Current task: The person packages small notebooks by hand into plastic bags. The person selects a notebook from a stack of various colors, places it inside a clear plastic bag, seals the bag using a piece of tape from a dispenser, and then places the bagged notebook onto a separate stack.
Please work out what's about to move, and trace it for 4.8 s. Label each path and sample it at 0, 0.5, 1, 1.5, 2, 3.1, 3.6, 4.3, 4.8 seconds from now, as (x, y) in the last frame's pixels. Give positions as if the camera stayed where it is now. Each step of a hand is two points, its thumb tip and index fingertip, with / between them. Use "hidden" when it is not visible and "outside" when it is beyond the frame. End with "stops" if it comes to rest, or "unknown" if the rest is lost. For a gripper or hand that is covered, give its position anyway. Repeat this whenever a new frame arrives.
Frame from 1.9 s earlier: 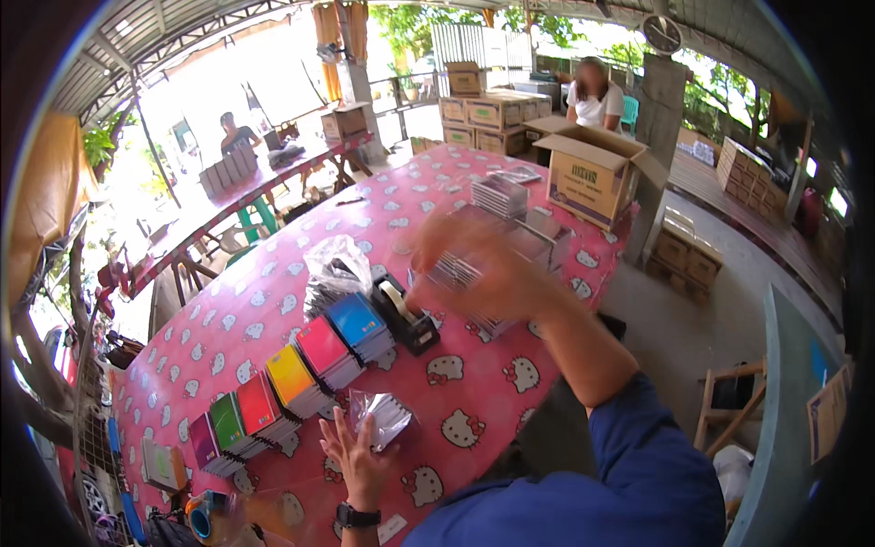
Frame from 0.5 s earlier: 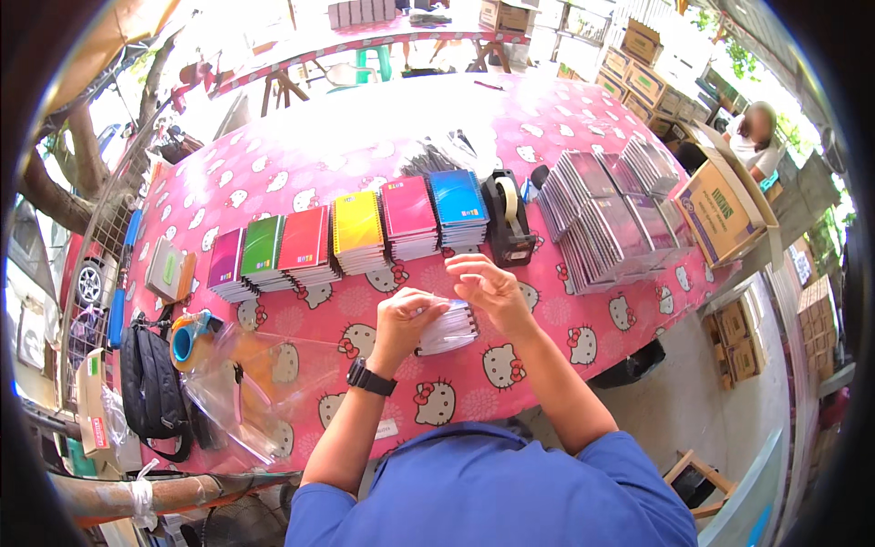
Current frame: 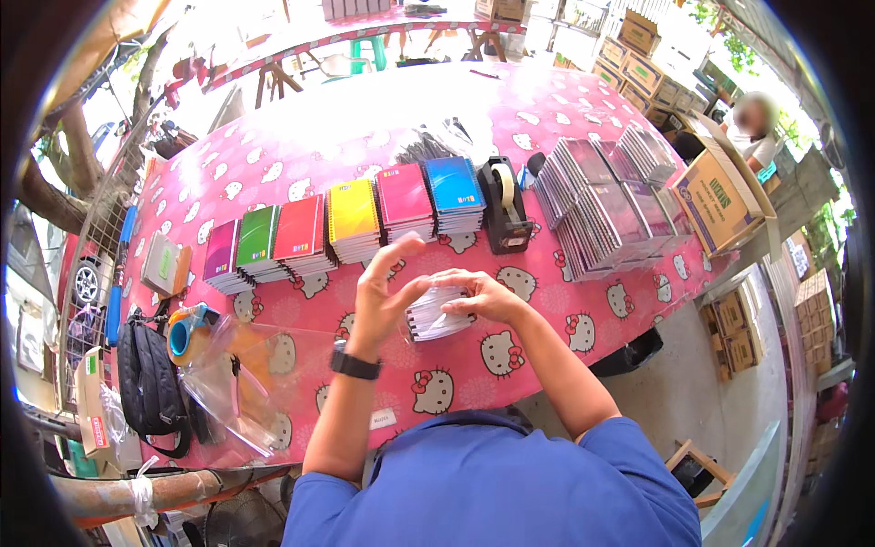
plastic-wrapped bundle of notebooks: (439, 312) (431, 314) (436, 311) (440, 317) (436, 318) (459, 297) (470, 325) (450, 313) (451, 310)
left hand: (433, 296)/(418, 251) (433, 337)/(434, 318) (427, 309)/(395, 270) (469, 363)/(452, 317) (460, 366)/(453, 317) (458, 336)/(407, 263) (441, 356)/(375, 275) (430, 287)/(424, 250) (441, 341)/(443, 337)
right hand: (445, 312)/(428, 286) (442, 340)/(441, 318) (435, 300)/(446, 285) (527, 210)/(533, 218) (496, 252)/(497, 258) (478, 359)/(469, 337) (482, 350)/(485, 272) (473, 285)/(484, 277) (494, 342)/(468, 327)

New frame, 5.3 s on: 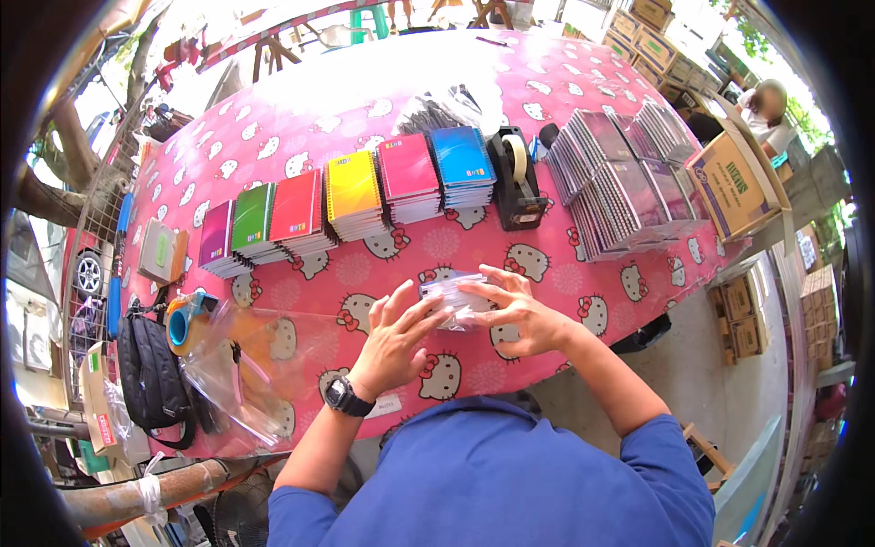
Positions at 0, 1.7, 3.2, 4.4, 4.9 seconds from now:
left hand: (419, 350)/(446, 310) (439, 354)/(463, 307) (446, 294)/(442, 275) (442, 311)/(436, 284) (444, 314)/(421, 275)
right hand: (506, 345)/(462, 328) (493, 234)/(496, 242) (465, 284)/(455, 275) (455, 322)/(459, 311) (453, 306)/(464, 300)

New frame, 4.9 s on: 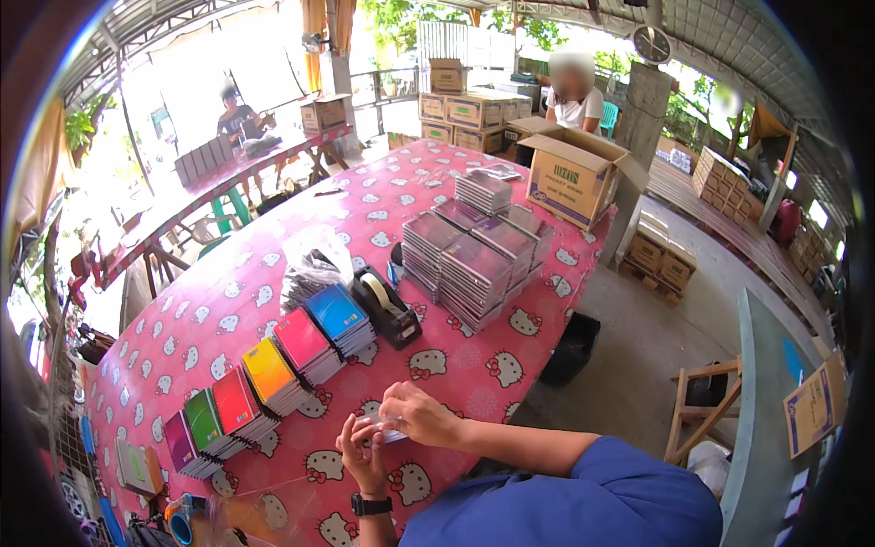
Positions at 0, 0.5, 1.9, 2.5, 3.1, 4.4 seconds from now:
plastic-wrapped bundle of notebooks: (383, 428) (388, 430) (390, 429) (396, 431) (388, 401) (464, 200)
left hand: (382, 433)/(347, 413) (373, 431)/(325, 423) (433, 457)/(406, 427) (430, 450)/(408, 407) (401, 405)/(356, 363) (305, 529)/(277, 523)
right hand: (381, 423)/(387, 415) (383, 423)/(391, 416) (395, 353)/(398, 360) (394, 425)/(396, 406) (416, 401)/(409, 370) (468, 207)/(487, 196)

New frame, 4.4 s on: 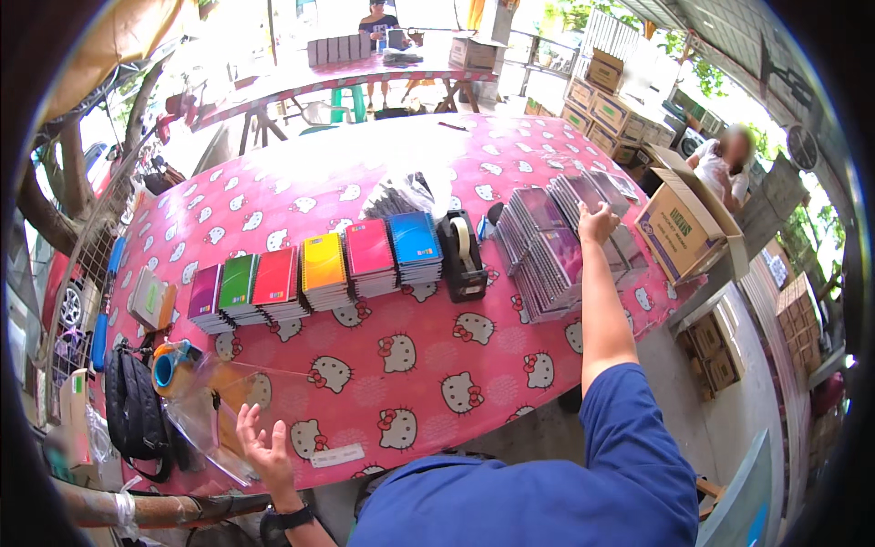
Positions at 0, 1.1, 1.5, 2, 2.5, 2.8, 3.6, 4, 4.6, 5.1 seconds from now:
clear plastic wrapping sheet: (235, 410) (239, 414) (347, 373) (347, 379) (347, 384) (367, 378) stops
purple notebook: (204, 291) (204, 291) (204, 291) (204, 291) (204, 291) (202, 291) (367, 382) (382, 397) (366, 406) (347, 375)
green spiral notebook: (235, 282) (235, 282) (235, 282) (235, 282) (235, 282) (235, 282) (235, 282) (239, 271) (370, 371) (377, 371)
left hand: (277, 423)/(254, 406) (250, 440)/(228, 423) (243, 406)/(225, 385) unknown
right hand: (581, 204)/(602, 203) (290, 415)/(284, 412) (413, 330)/(409, 338) (381, 383)/(376, 359) (304, 347)/(298, 336) (215, 316)/(208, 303) (303, 319)/(306, 304) (226, 297)/(213, 287) (358, 334)/(370, 327) (300, 267)/(311, 250)

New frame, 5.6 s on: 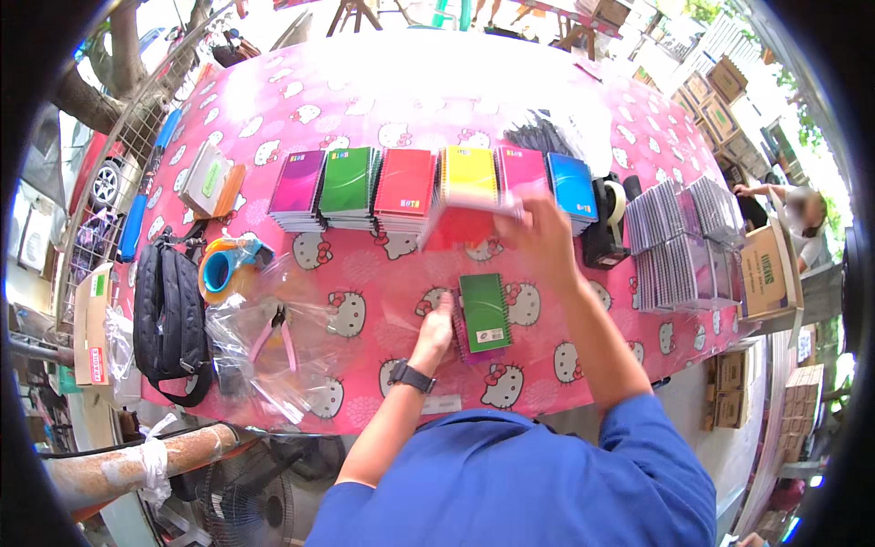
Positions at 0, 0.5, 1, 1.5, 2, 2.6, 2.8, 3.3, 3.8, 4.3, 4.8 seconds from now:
green spiral notebook: (484, 312) (512, 302) hidden hidden hidden hidden hidden hidden hidden hidden hidden
red spiral notebook: (468, 223) (489, 316) (486, 316) (488, 347) hidden hidden hidden hidden hidden hidden hidden
yellow spiral notebook: (469, 171) (469, 171) (470, 203) (484, 308) (486, 313) (473, 318) (475, 317) (492, 344) (500, 347) hidden hidden
pink spiral notebook: (525, 172) (525, 172) (525, 172) (525, 172) (525, 172) (526, 172) (525, 177) (469, 307) (483, 311) (457, 283) hidden
blue spiral notebook: (573, 186) (573, 186) (573, 186) (573, 186) (573, 186) (573, 186) (573, 186) (573, 186) (586, 187) (483, 321) (499, 343)
left hand: (448, 298)/(462, 303) (481, 317)/(469, 304) (473, 308)/(459, 303) (478, 315)/(465, 299) (484, 312)/(464, 287) (459, 305)/(453, 296) (463, 303)/(457, 291) (471, 315)/(458, 294) (485, 319)/(471, 289) (481, 320)/(466, 288) (492, 349)/(469, 301)
right hand: (497, 221)/(506, 206) (491, 204)/(457, 199) (488, 202)/(481, 193) (510, 310)/(516, 276) (539, 279)/(516, 244) (507, 204)/(496, 192) (517, 195)/(510, 175) (508, 301)/(517, 296) (594, 195)/(610, 193) (503, 315)/(513, 274) (503, 347)/(508, 294)

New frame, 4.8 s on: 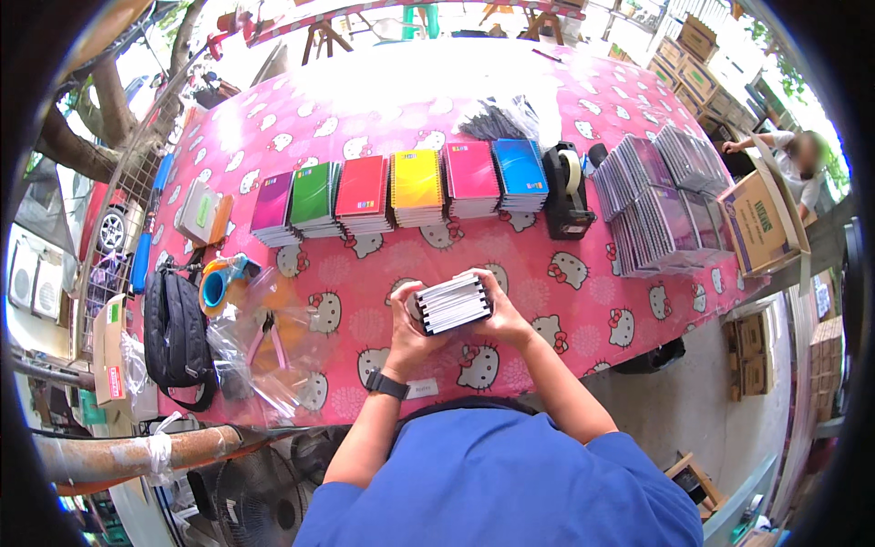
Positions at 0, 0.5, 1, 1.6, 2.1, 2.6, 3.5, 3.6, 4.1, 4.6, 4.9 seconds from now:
clear plastic wrapping sheet: (444, 301) (444, 301) (469, 292) (442, 273) (445, 285) (441, 298) (416, 297) (416, 297) (432, 291) (437, 295) (438, 301)
blue spiral notebook: (457, 323) (455, 325) (442, 285) (439, 282) (441, 289) (439, 292) (426, 291) (426, 291) (429, 279) (439, 297) (440, 300)
left hand: (456, 331)/(425, 288) (460, 327)/(426, 295) (444, 276)/(415, 289) (455, 294)/(397, 278) (448, 298)/(407, 282) (404, 288)/(409, 282) (371, 318)/(353, 305) (380, 326)/(367, 311) (435, 331)/(444, 315) (419, 314)/(409, 284) (422, 315)/(408, 279)
right hand: (465, 327)/(461, 276) (457, 329)/(456, 283) (513, 275)/(522, 272) (456, 338)/(445, 326) (486, 294)/(480, 289) (453, 290)/(461, 260) (432, 306)/(436, 266) (430, 301)/(432, 262) (412, 294)/(426, 292) (437, 300)/(431, 298) (456, 324)/(429, 271)

